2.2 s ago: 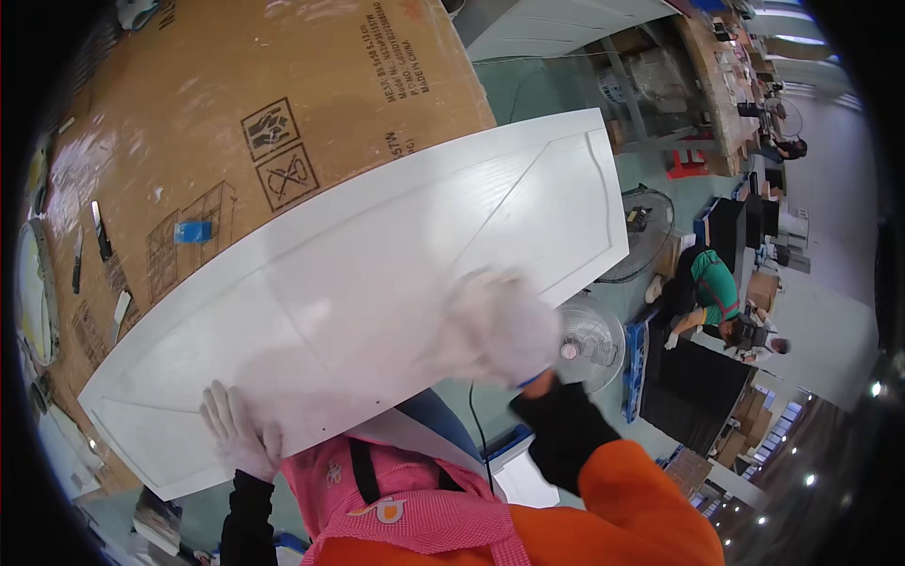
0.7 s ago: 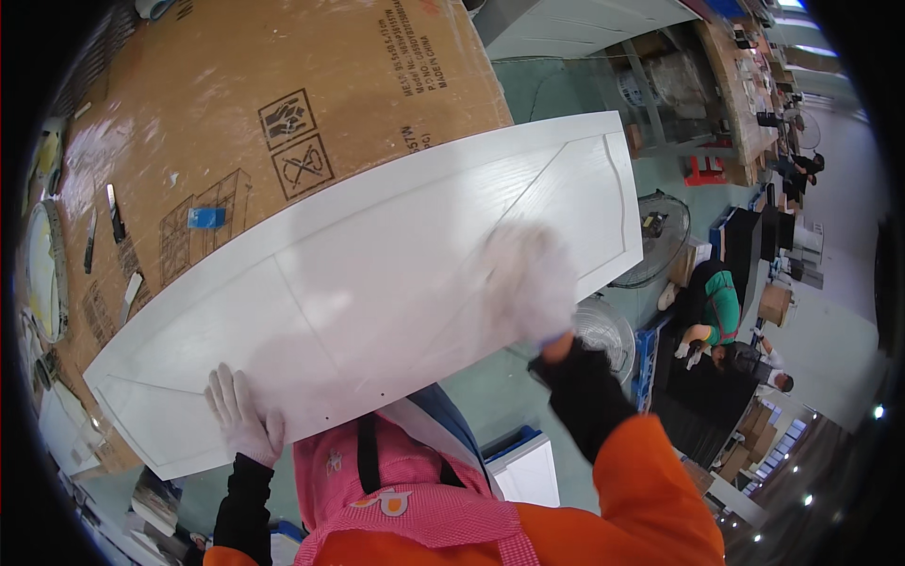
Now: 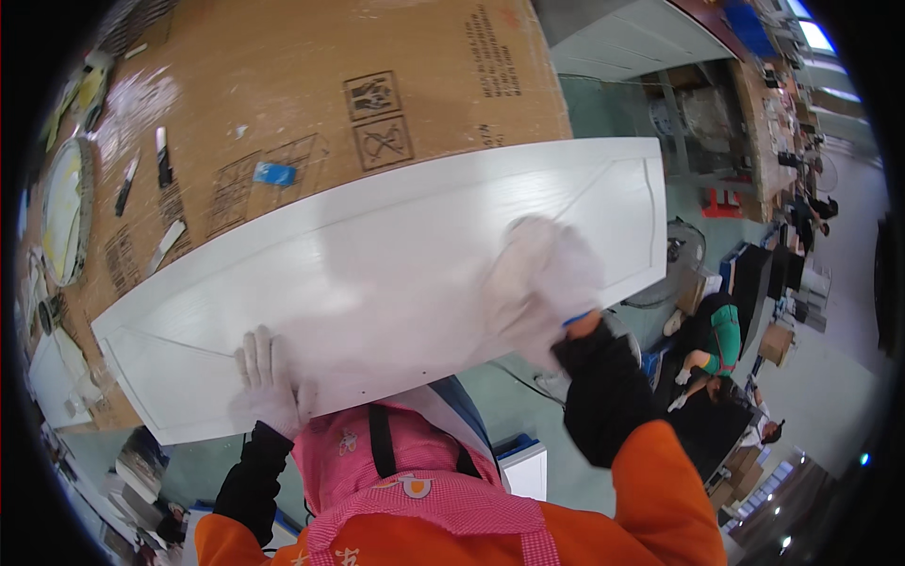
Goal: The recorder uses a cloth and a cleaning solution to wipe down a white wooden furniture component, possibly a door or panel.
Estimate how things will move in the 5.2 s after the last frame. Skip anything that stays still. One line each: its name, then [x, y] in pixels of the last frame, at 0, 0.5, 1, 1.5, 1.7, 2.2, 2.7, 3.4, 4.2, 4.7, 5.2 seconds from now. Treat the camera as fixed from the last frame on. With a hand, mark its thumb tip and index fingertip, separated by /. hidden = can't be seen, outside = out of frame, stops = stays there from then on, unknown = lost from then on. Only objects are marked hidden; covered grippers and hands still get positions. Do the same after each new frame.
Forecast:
off-white wiping cloth: [534, 286] [544, 292] [475, 301] [610, 257] [563, 310] [580, 297] [579, 297] [597, 217] [507, 282] [527, 232] [555, 241]
clear plastic bottle with white cap: hidden [95, 380] [84, 328] [507, 276] [531, 278] [567, 297] [568, 309] [501, 317] [334, 114] [339, 108] [339, 108]
left hand: [304, 380]/[275, 336] [156, 418]/[148, 432] [112, 317]/[107, 306] [510, 284]/[502, 281] [541, 265]/[528, 286] [564, 280]/[564, 299] [568, 304]/[566, 318] [500, 318]/[489, 321] [361, 148]/[338, 97] [275, 275]/[285, 214] [281, 270]/[290, 212]
right hand: [544, 246]/[554, 228] [549, 236]/[545, 217] [470, 289]/[483, 261] [625, 237]/[637, 237] [584, 288]/[599, 277] [579, 288]/[597, 273] [580, 289]/[597, 275] [585, 213]/[629, 190] [490, 280]/[521, 243] [499, 224]/[531, 190] [546, 232]/[579, 193]

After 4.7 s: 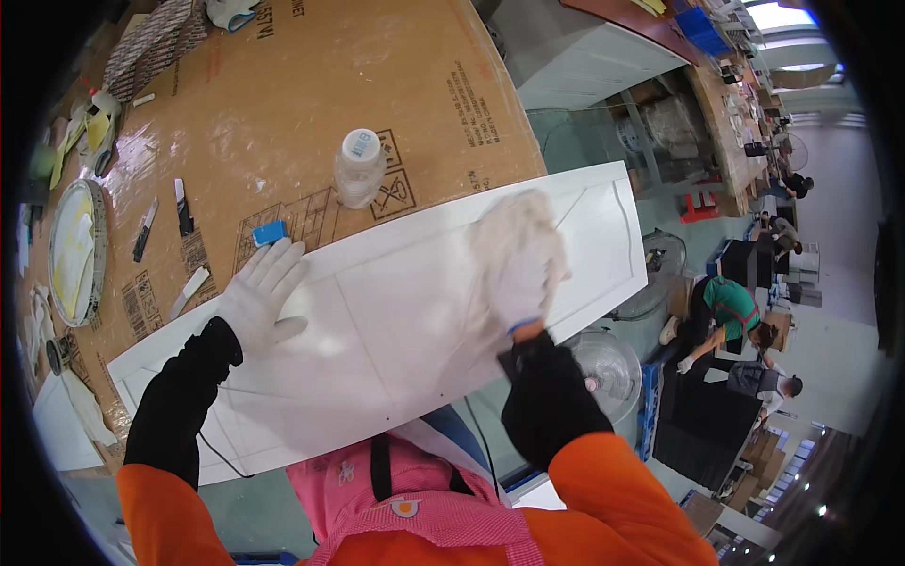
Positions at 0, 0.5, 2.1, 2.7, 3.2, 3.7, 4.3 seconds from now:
off-white wiping cloth: [512, 262] [537, 266] [537, 285] [534, 292] [507, 316] [501, 317] [513, 293]
right hand: [487, 258]/[511, 225] [528, 259]/[552, 221] [523, 279]/[558, 242] [514, 291]/[550, 250] [495, 311]/[527, 268] [484, 320]/[514, 274] [504, 288]/[543, 246]

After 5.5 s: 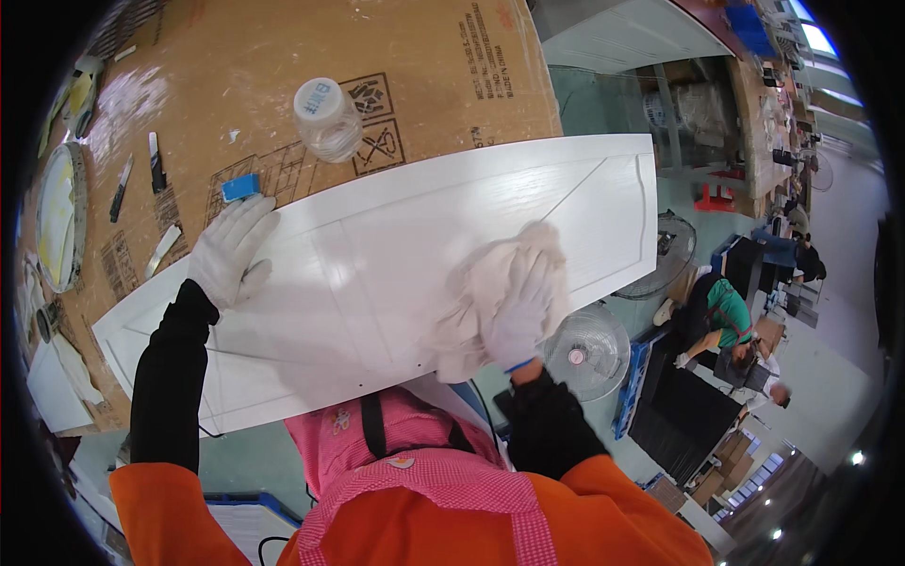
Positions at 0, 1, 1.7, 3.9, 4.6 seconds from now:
off-white wiping cloth: [498, 297] [561, 207] [555, 214] [621, 179] [510, 311]
right hand: [487, 286]/[535, 246] [553, 195]/[579, 159] [558, 212]/[585, 184] [628, 161]/[656, 147] [514, 300]/[537, 259]

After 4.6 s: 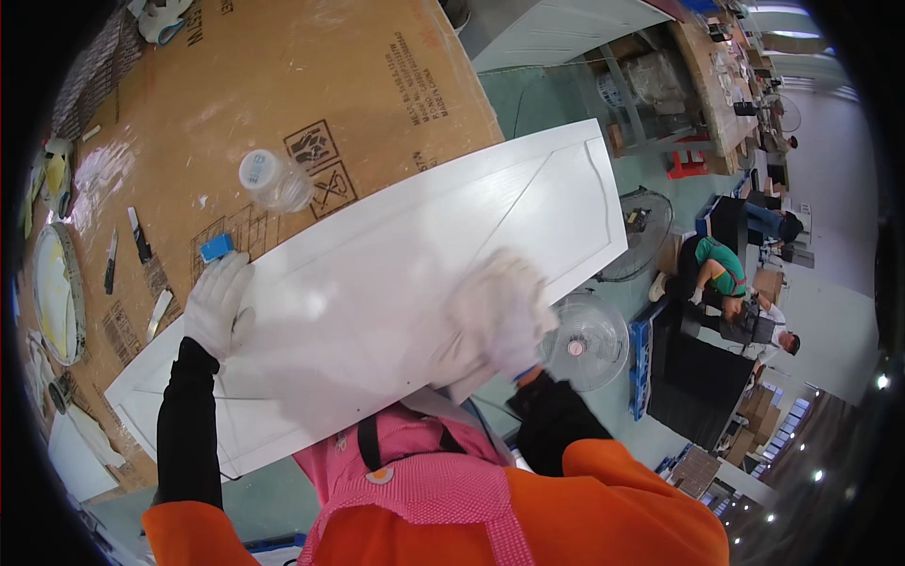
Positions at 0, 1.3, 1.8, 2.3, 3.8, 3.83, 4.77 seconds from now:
off-white wiping cloth: [492, 318] [491, 283] [442, 330] [449, 244] [366, 363] [370, 364] [365, 338]
left hand: [242, 312]/[246, 269] [244, 307]/[249, 265] [246, 303]/[253, 260] [252, 296]/[257, 253] [255, 284]/[258, 244] stops
right hand: [494, 307]/[510, 264] [488, 253]/[528, 217] [456, 298]/[472, 251] [414, 238]/[439, 184] [350, 383]/[329, 349] [365, 393]/[342, 363] [380, 351]/[393, 306]

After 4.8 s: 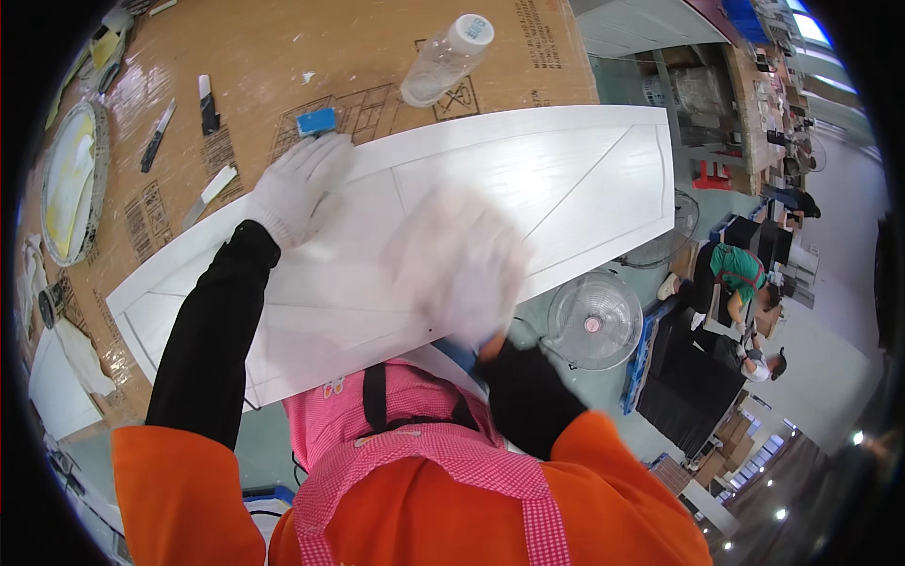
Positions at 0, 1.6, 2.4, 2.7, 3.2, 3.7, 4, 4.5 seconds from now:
off-white wiping cloth: [455, 259] [647, 181] [604, 255] [486, 308] [515, 268] [582, 207] [357, 301] [395, 282]
left hand: [355, 182]/[375, 127] [348, 176]/[372, 137] [328, 174]/[348, 131] [347, 166]/[369, 126] [594, 456]/[630, 460] [615, 492]/[676, 501] [502, 547]/[539, 564] outside
right hand: [470, 275]/[492, 233] [655, 169]/[681, 160] [609, 238]/[611, 229] [474, 321]/[480, 283] [488, 289]/[506, 249] [543, 198]/[552, 167] [346, 318]/[331, 270] [377, 275]/[395, 249]

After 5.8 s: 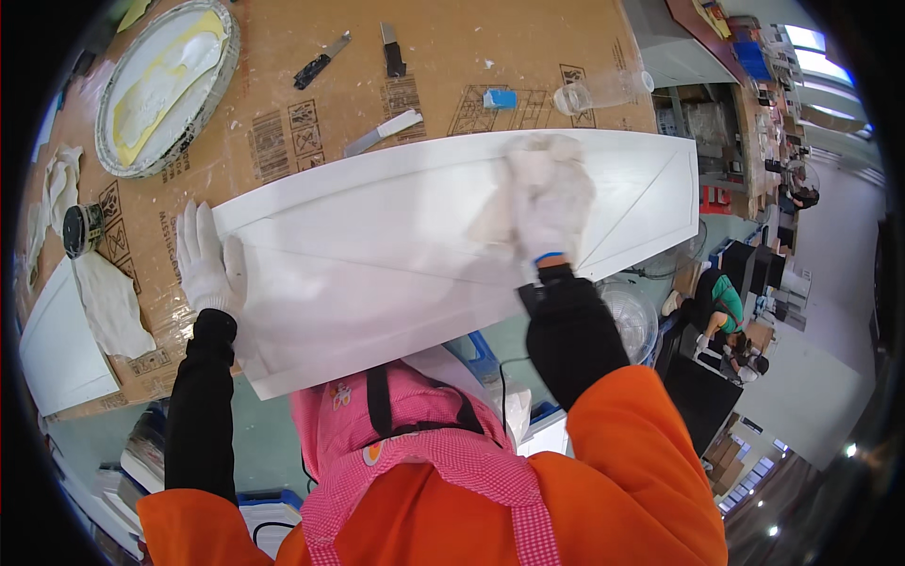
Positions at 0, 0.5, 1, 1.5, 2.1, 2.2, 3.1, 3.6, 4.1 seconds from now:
off-white wiping cloth: [537, 194] [606, 225] [550, 280] [540, 271] [554, 266] [565, 248] [541, 205] [543, 191] [543, 165]
right hand: [518, 186]/[546, 159] [593, 228]/[609, 209] [573, 247]/[586, 238] [561, 238]/[567, 237] [573, 235]/[570, 225] [580, 212]/[580, 208] [574, 177]/[579, 183] [564, 168]/[571, 168] [564, 141]/[570, 142]

